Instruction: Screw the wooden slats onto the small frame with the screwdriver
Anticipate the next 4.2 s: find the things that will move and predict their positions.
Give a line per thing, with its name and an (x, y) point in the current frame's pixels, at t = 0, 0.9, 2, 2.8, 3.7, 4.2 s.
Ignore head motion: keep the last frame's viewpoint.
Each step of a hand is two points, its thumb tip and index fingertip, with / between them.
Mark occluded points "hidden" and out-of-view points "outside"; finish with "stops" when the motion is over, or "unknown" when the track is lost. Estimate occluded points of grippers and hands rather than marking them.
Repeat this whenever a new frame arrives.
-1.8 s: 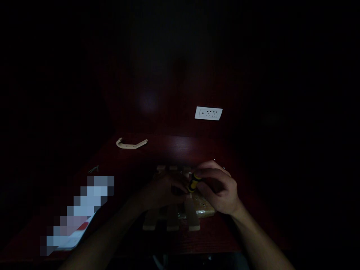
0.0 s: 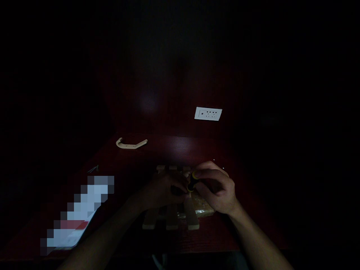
right hand: (197, 185)/(195, 178) (200, 182)/(196, 177) (198, 181)/(197, 174) (199, 181)/(198, 174) (201, 178)/(201, 171) (198, 181)/(200, 174)

